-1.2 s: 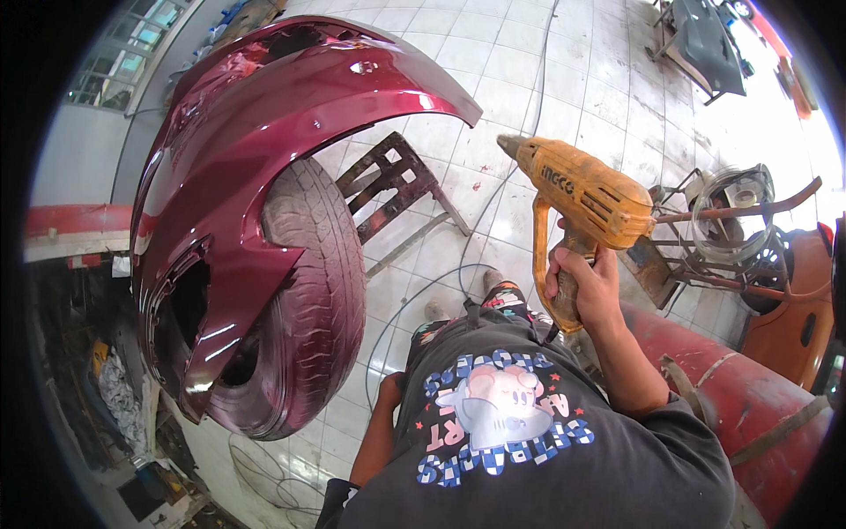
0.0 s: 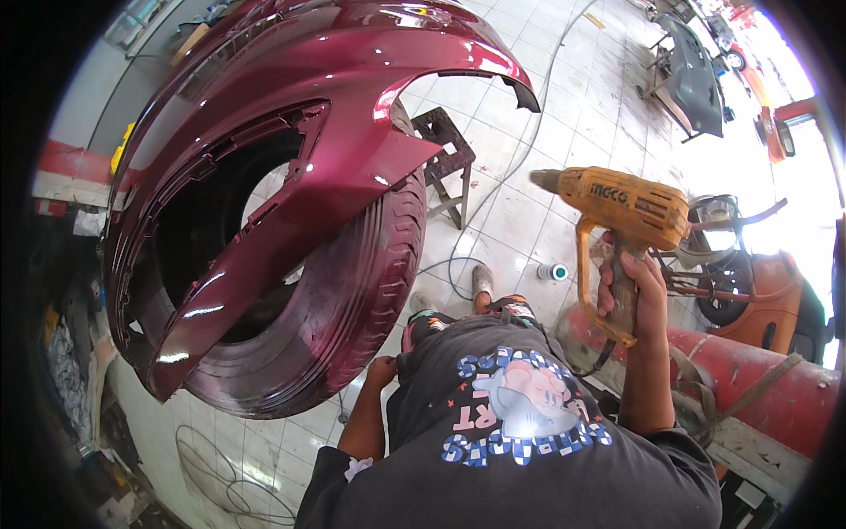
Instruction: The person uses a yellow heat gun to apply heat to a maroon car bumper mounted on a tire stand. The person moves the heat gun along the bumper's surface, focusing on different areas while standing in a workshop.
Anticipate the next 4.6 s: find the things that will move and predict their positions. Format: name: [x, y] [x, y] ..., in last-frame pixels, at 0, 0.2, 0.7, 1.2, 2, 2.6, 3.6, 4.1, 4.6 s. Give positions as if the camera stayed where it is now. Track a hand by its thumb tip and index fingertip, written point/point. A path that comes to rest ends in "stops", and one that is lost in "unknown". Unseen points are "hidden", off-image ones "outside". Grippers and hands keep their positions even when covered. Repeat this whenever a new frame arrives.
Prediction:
yellow heat gun: [619, 222] [624, 242] [634, 234] [635, 217] [679, 106] [638, 66] [614, 130] [621, 151] [486, 219]
left hand: [396, 360]/[395, 362] [394, 361]/[393, 362] [385, 368]/[383, 370] [401, 368]/[400, 364] [402, 355]/[403, 361] [440, 330]/[432, 329] [460, 325]/[452, 327] [462, 315]/[454, 314] [440, 450]/[435, 450]
right hand: [629, 254]/[610, 239] [629, 269]/[614, 255] [640, 269]/[624, 247] [657, 242]/[642, 230] [701, 116]/[675, 111] [643, 70]/[627, 75] [616, 130]/[610, 138] [622, 160]/[612, 167] [514, 244]/[502, 219]

